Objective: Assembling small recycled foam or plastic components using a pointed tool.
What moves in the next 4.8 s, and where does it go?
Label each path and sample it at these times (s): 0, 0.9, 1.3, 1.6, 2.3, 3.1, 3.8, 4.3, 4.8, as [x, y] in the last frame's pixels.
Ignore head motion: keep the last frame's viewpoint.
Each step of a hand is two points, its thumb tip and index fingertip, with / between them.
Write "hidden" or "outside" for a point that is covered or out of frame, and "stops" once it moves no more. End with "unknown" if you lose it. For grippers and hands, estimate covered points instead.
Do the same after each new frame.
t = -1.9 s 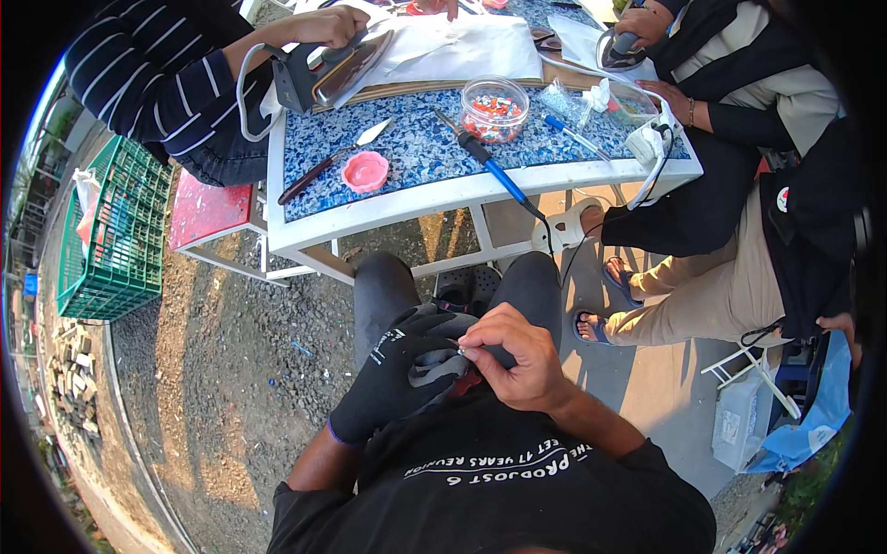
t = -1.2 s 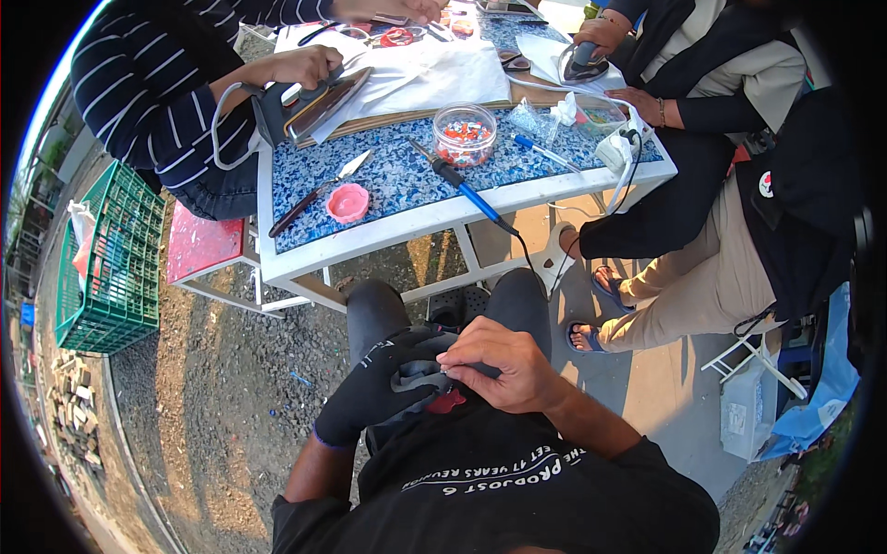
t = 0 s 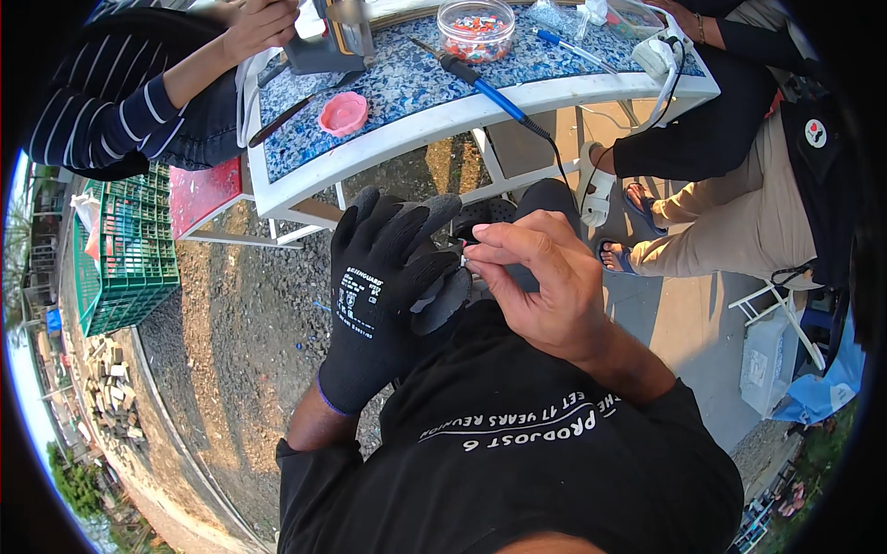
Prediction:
red charm keychain with ball chain: [466, 263] [476, 300] [474, 326] [471, 328] [476, 276] [487, 336] [488, 337] [486, 279] [483, 263]
left hand: [453, 285]/[452, 256] [449, 314]/[460, 280] [450, 334]/[462, 300] [450, 325]/[461, 297] [465, 303]/[471, 268] [461, 301]/[470, 260] [459, 298]/[467, 266] [473, 288]/[478, 234] [476, 290]/[491, 227]
right hand: [482, 259]/[485, 232] [487, 279]/[487, 237] [482, 300]/[491, 257] [476, 295]/[500, 263] [495, 274]/[505, 270] [502, 277]/[535, 278] [504, 278]/[526, 274] [497, 282]/[487, 265] [511, 252]/[506, 248]

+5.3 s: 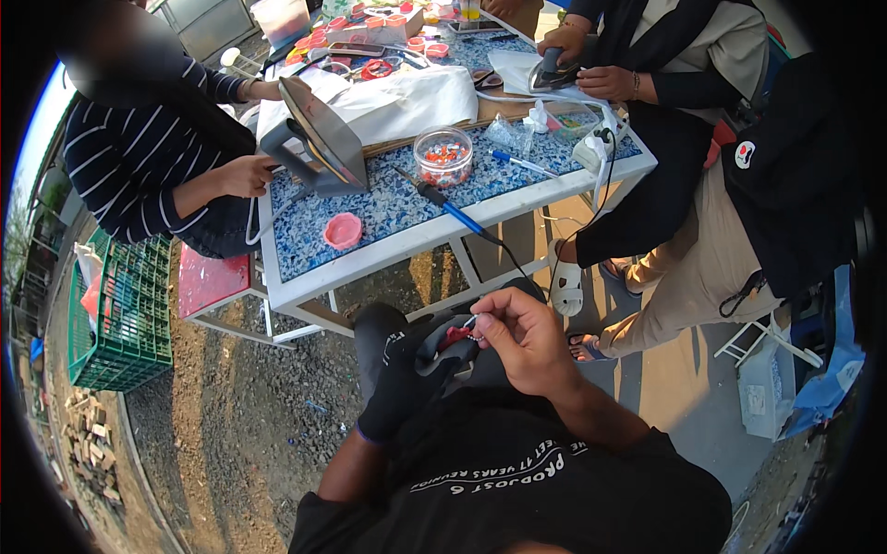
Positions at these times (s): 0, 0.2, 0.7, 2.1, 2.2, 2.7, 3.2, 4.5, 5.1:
red charm keychain with ball chain: [459, 335] [462, 326] [452, 324] [525, 208] [527, 205] [581, 207] [613, 239] [536, 251] [472, 275]
left hand: [461, 354]/[454, 315] [461, 351]/[456, 313] [450, 347]/[446, 317] [262, 309]/[258, 293] [264, 302]/[252, 289] [273, 285]/[259, 281] [271, 284]/[259, 282] [290, 272]/[272, 262] [247, 336]/[259, 302]
right hand: [479, 320]/[474, 312] [487, 309]/[479, 303] [489, 306]/[481, 300] [544, 200]/[538, 195] [546, 195]/[541, 188] [598, 197]/[597, 181] [629, 233]/[626, 216] [545, 257]/[545, 240] [485, 281]/[483, 258]

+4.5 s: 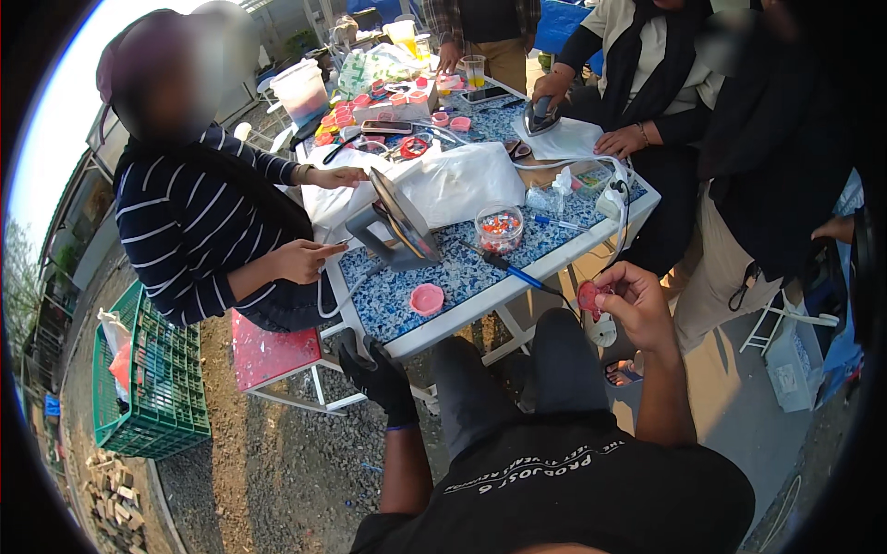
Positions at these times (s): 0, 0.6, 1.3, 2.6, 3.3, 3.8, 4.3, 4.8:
red charm keychain with ball chain: [590, 296] [541, 326] [545, 316] [577, 203] [464, 151] [442, 125] [472, 126] [450, 139]
left hand: [369, 342]/[349, 334] [359, 401]/[361, 371] [550, 320]/[549, 311] [395, 353]/[402, 342] [363, 345]/[352, 336] [367, 348]/[359, 339] [360, 353]/[352, 345] [364, 344]/[354, 337]
right hand: [598, 299]/[596, 287] [556, 326]/[551, 309] [601, 300]/[593, 289] [588, 208]/[592, 209] [468, 144]/[473, 144] [447, 121]/[450, 121] [473, 130]/[479, 129] [461, 98]/[458, 95]

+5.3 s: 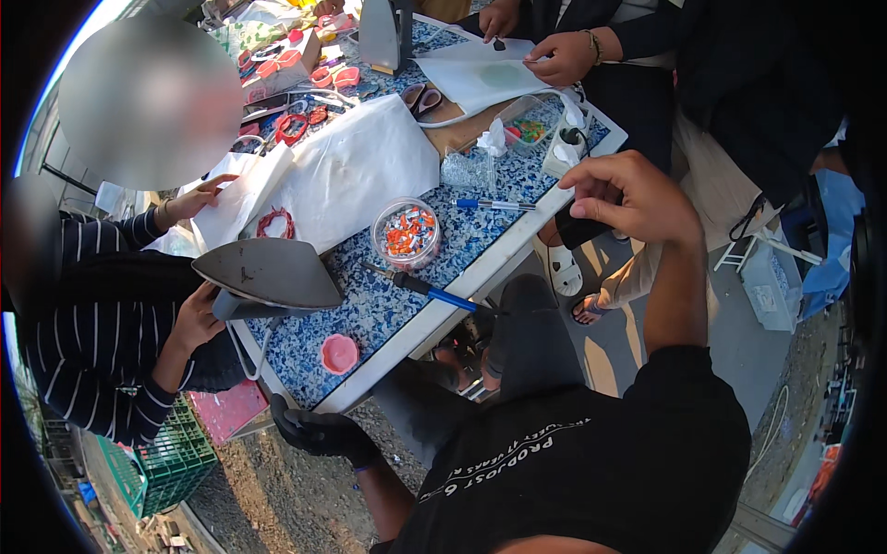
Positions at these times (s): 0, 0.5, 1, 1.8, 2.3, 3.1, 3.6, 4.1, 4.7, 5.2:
pink flower-shaped cutter ring: [338, 353] [338, 353] [338, 353] [317, 368] [406, 366] [420, 347] [427, 346] [427, 337] [442, 349] [442, 348]
blue and pink flower-shaped disc: [338, 355] [338, 355] [338, 355] [321, 371] [407, 370] [413, 356] [418, 353] [438, 338] [449, 352] [446, 350]
clear round tub of orange and white bits: [406, 234] [406, 234] [429, 219] stops
left hand: [289, 415]/[279, 402] [291, 410]/[281, 399] [308, 404]/[281, 397] [302, 378]/[310, 367] [374, 381]/[394, 351] [446, 362]/[385, 332] [448, 366]/[390, 325] [418, 355]/[398, 320] [421, 366]/[420, 326] [409, 355]/[413, 328]
right hand: [572, 212]/[560, 189] [453, 266]/[447, 233] [458, 235]/[451, 212] [440, 391]/[422, 357] [426, 367]/[414, 358] [444, 364]/[433, 354] [447, 365]/[434, 361] [463, 334]/[438, 325] [459, 334]/[439, 338] [458, 335]/[440, 339]

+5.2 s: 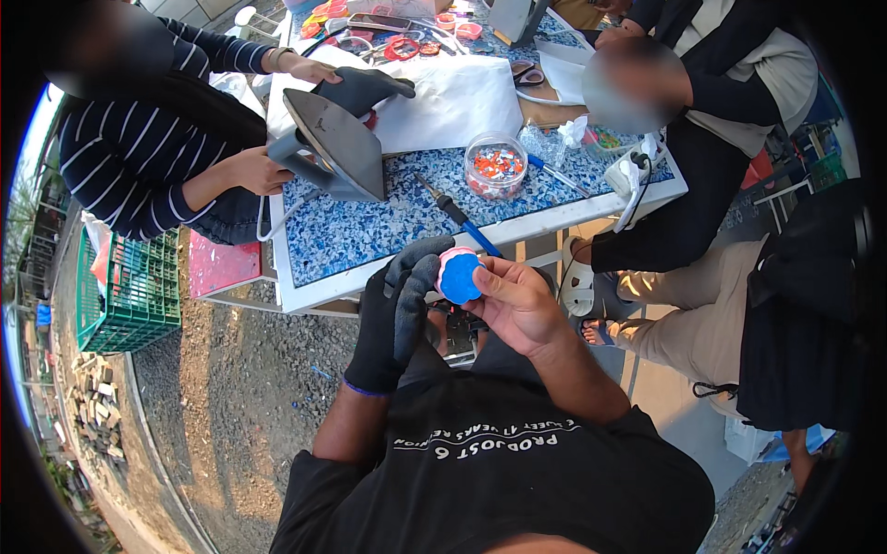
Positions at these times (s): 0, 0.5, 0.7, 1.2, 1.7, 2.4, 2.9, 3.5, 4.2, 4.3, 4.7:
pink flower-shaped cutter ring: [460, 273] [462, 274] [462, 278] [468, 274] [469, 296] [470, 271] [470, 276] [440, 287] [423, 253] [406, 249] [353, 259]
blue and pink flower-shaped disc: [462, 278] [465, 282] [464, 286] [471, 279] [471, 305] [458, 279] [454, 279] [440, 286] [420, 259] [404, 255] [380, 255]
left hand: [429, 262]/[442, 245] [435, 262]/[447, 242] [434, 263]/[446, 242] [436, 271]/[449, 250] [461, 312]/[472, 280] [440, 290]/[438, 250] [474, 307]/[447, 239] [410, 278]/[447, 267] [420, 273]/[401, 233] [400, 264]/[383, 232] [350, 271]/[334, 249]
right hand: [479, 267]/[460, 267] [483, 276]/[464, 271] [481, 278]/[462, 272] [491, 261]/[466, 261] [488, 295]/[463, 278] [478, 294]/[469, 274] [461, 309]/[463, 293] [461, 292]/[468, 254] [438, 247]/[435, 232] [421, 244]/[415, 230] [368, 253]/[358, 242]

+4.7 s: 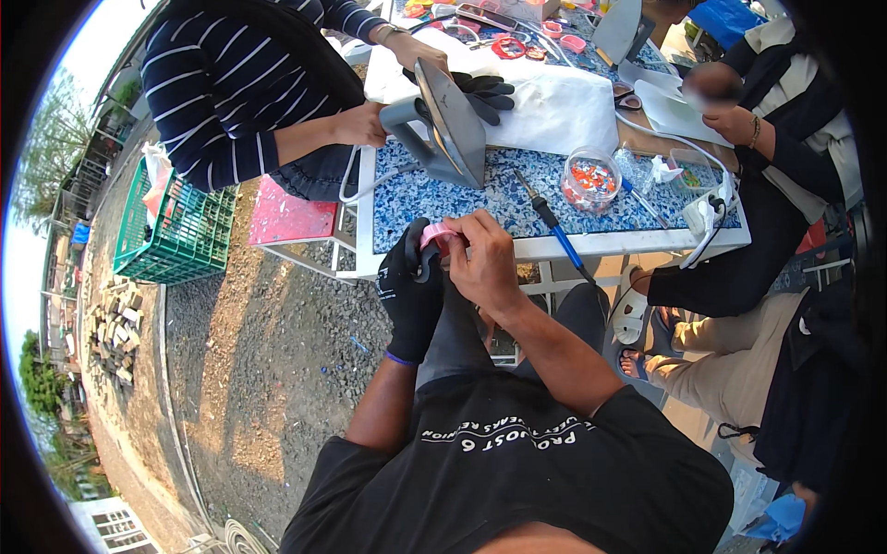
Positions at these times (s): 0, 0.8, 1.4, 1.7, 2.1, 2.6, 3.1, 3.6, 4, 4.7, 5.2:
pink flower-shaped cutter ring: [438, 238] [429, 232] [404, 275] [402, 282] [460, 219] [472, 205] [470, 213] [391, 224] [393, 230] [403, 219] [390, 221]
blue and pink flower-shaped disc: [470, 239] [428, 231] [403, 251] [402, 254] [371, 270] [362, 282] [361, 281] [354, 289] [358, 290] [365, 290] [403, 278]
left hand: [432, 249]/[421, 224] [424, 236]/[420, 218] [379, 257]/[406, 247] [386, 265]/[406, 252] [352, 273]/[371, 261] [346, 285]/[366, 272] [343, 286]/[360, 273] [335, 294]/[354, 279] [337, 295]/[360, 283] [344, 296]/[363, 281] [398, 288]/[409, 272]
right hand: [456, 235]/[448, 223] [441, 256]/[437, 211] [427, 285]/[403, 264] [423, 289]/[404, 265] [457, 237]/[474, 208] [477, 224]/[476, 191] [473, 236]/[477, 203] [406, 218]/[420, 214] [406, 222]/[419, 219] [417, 213]/[431, 210] [410, 300]/[408, 265]

